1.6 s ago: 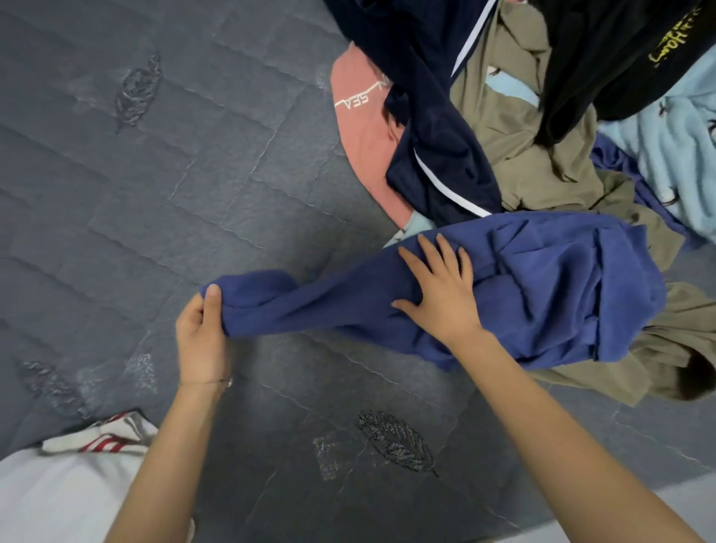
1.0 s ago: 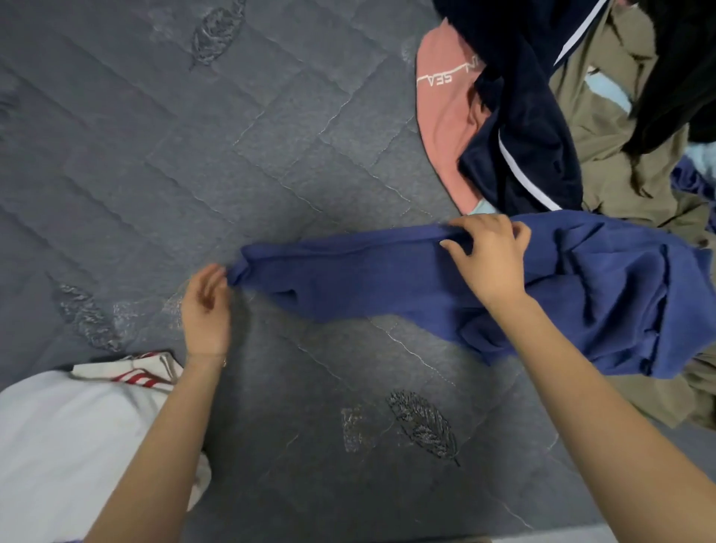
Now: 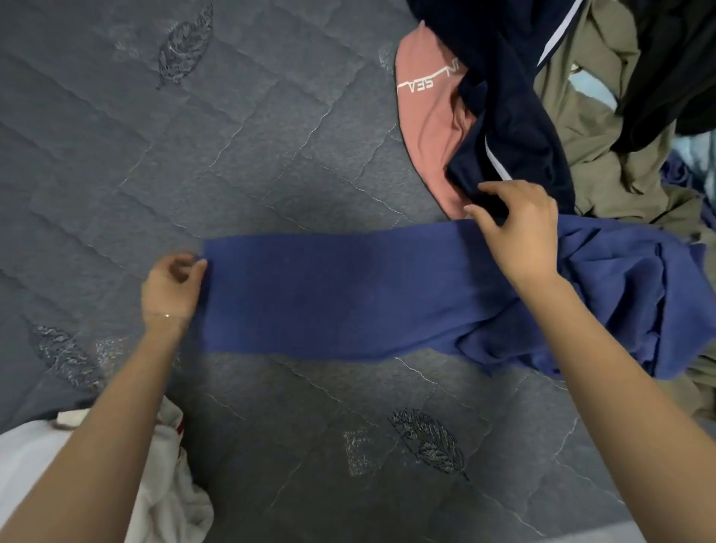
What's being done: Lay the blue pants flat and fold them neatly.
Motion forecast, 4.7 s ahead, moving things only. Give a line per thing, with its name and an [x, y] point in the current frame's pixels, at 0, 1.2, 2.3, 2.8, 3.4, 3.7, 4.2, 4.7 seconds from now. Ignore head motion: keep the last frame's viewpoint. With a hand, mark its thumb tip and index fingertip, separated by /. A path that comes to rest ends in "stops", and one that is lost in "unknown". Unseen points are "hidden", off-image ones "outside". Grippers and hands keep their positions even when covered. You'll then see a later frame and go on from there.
blue pants: [459, 287] [546, 299] [475, 293] [440, 298] [443, 295] [448, 295] [493, 292] [506, 295]
left hand: [205, 263]/[200, 270] [612, 291]/[586, 295] [207, 272]/[209, 294] [197, 270]/[195, 296] [217, 278]/[203, 261] [325, 292]/[308, 255] [556, 302]/[550, 252] [610, 318]/[610, 266]
right hand: [471, 204]/[483, 186] [599, 313]/[588, 317] [483, 299]/[504, 249] [417, 297]/[432, 248] [409, 287]/[432, 240] [417, 281]/[438, 235] [616, 276]/[656, 238] [694, 295]/[701, 314]

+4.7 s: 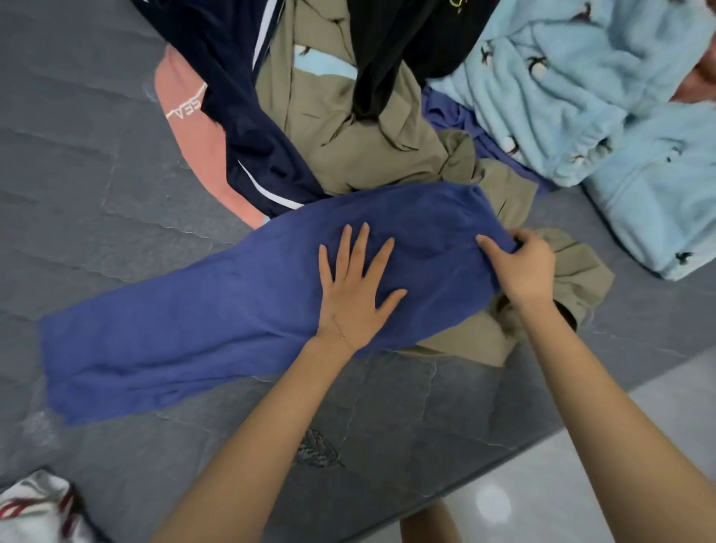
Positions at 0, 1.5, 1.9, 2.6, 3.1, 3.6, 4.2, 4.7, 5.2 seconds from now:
blue pants: [300, 293] [204, 333] [219, 326] [202, 325] [173, 337] [159, 342] [174, 340] [184, 343] [202, 367]
left hand: [400, 286]/[386, 236] [26, 366]/[30, 373] [170, 352]/[148, 320] [289, 362]/[230, 335] [114, 429]/[118, 417] [34, 451]/[7, 443] [111, 458]/[94, 470] [101, 411]/[102, 414] [83, 437]/[86, 427]
right hand: [480, 236]/[496, 252] [192, 326]/[201, 278] [209, 286]/[224, 232] [208, 281]/[214, 274] [103, 286]/[107, 290] [46, 358]/[39, 319] [92, 340]/[87, 290] [135, 382]/[140, 370] [117, 393]/[135, 376]

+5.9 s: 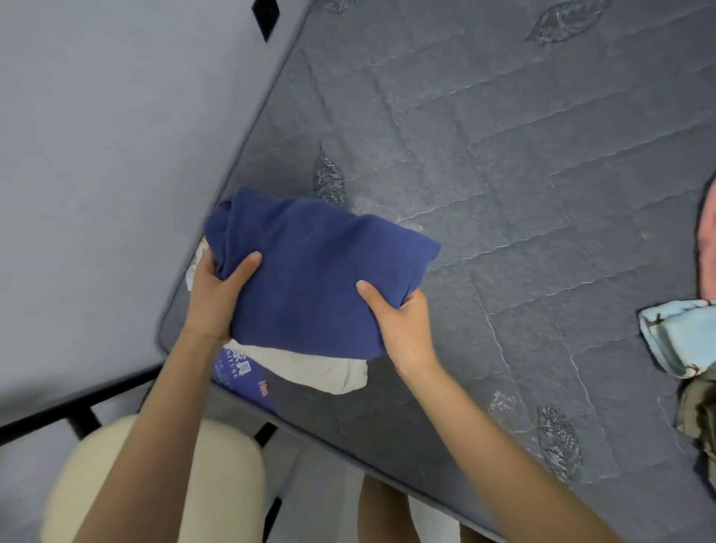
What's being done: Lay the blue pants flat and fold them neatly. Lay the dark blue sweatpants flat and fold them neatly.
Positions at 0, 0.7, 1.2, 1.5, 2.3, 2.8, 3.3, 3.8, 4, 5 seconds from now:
blue pants: [313, 274] [290, 305] [289, 311] [277, 295] stops
navy sweatpants with white stripes: [712, 392] [712, 392] [712, 392] [712, 392] [712, 392] outside outside outside outside hidden
left hand: [257, 251]/[243, 234] [248, 288]/[228, 250] [313, 305]/[300, 263] [500, 321]/[483, 270] outside outside outside outside outside outside
right hand: [359, 282]/[365, 275] [319, 321]/[345, 272] [382, 322]/[398, 276] [558, 338]/[588, 298] outside outside outside outside outside unknown

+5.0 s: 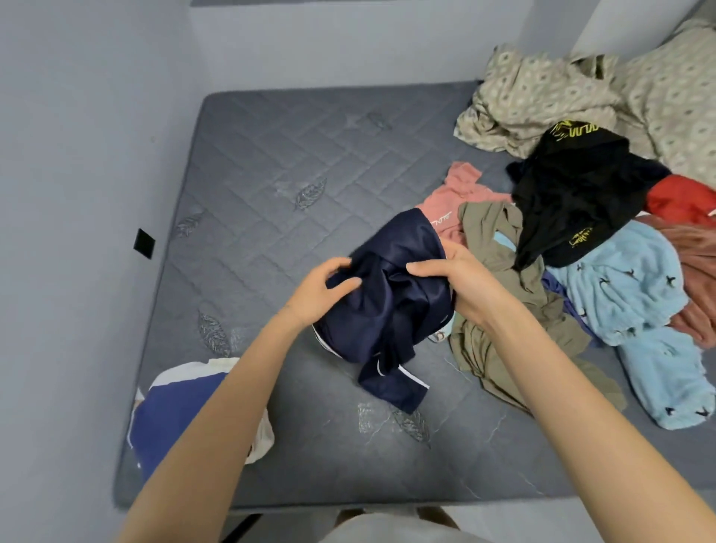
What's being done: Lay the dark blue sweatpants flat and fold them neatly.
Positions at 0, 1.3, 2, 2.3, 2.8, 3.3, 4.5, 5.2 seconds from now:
navy sweatpants with white stripes: [386, 302] [412, 309] [436, 215] [421, 118] [437, 38] [389, 60] [389, 132] [377, 158]
left hand: [357, 283]/[355, 266] [439, 243]/[442, 247] [333, 181]/[335, 184] outside unknown
right hand: [405, 271]/[401, 251] [433, 251]/[418, 251] outside/[590, 18] outside unknown

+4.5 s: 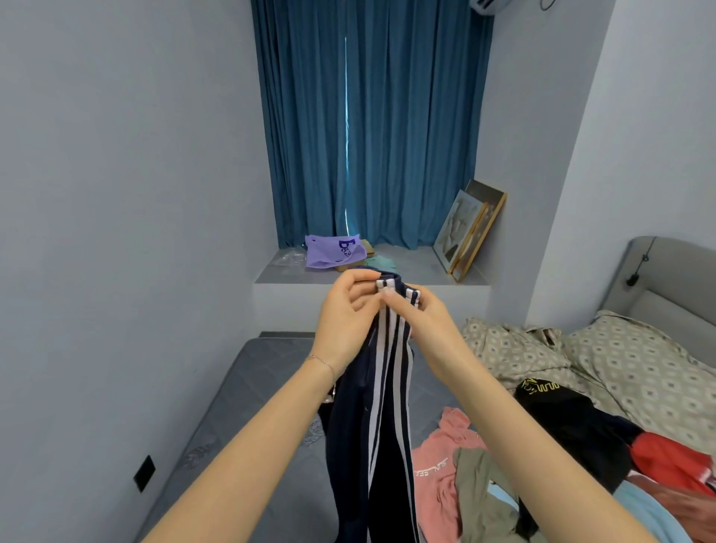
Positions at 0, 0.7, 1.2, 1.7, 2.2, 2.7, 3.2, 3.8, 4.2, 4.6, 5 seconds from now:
navy sweatpants with white stripes: [371, 409] [367, 418] [384, 416] [372, 439] outside outside outside outside outside outside outside
left hand: [381, 292]/[380, 275] [359, 311]/[367, 314] [388, 323]/[393, 314] [326, 401]/[329, 398] [441, 512]/[439, 507] [531, 542]/[524, 539] outside/[512, 513] outside/[419, 526] outside outside outside
right hand: [383, 292]/[382, 288] [401, 318]/[391, 307] [391, 327]/[401, 332] [458, 352]/[458, 362] outside outside outside outside/[489, 536] outside/[423, 542] outside [375, 539]/outside

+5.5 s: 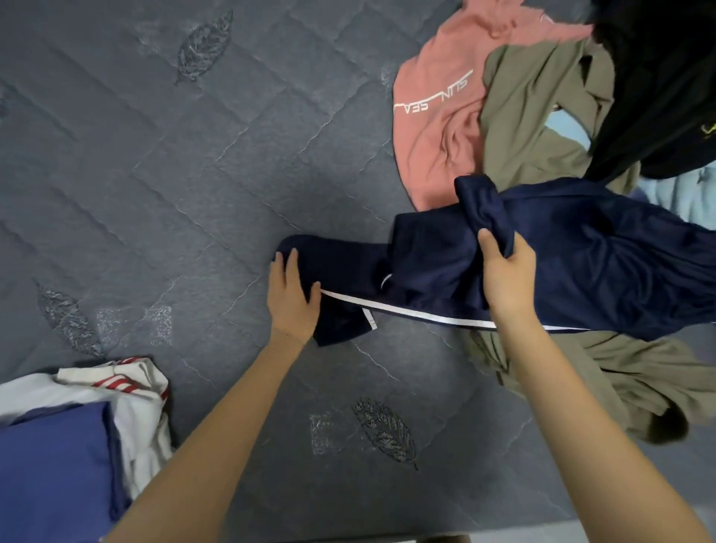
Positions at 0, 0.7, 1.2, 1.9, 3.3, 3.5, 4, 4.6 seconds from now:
navy sweatpants with white stripes: [526, 255] [487, 258] [425, 268] [404, 262] [475, 255] [444, 262] [397, 259] [401, 260]
left hand: [316, 284]/[292, 254] [279, 265]/[270, 262] [206, 295]/[201, 295] [246, 269]/[232, 225] [366, 232]/[368, 222] [268, 235]/[266, 243] [164, 258]/[153, 248] [295, 263]/[273, 227]
right hand: [484, 233]/[477, 244] [393, 250]/[401, 209] [374, 252]/[381, 250] [356, 234]/[355, 204] [484, 243]/[490, 230] [424, 261]/[438, 232] [360, 271]/[385, 231] [369, 265]/[399, 221]

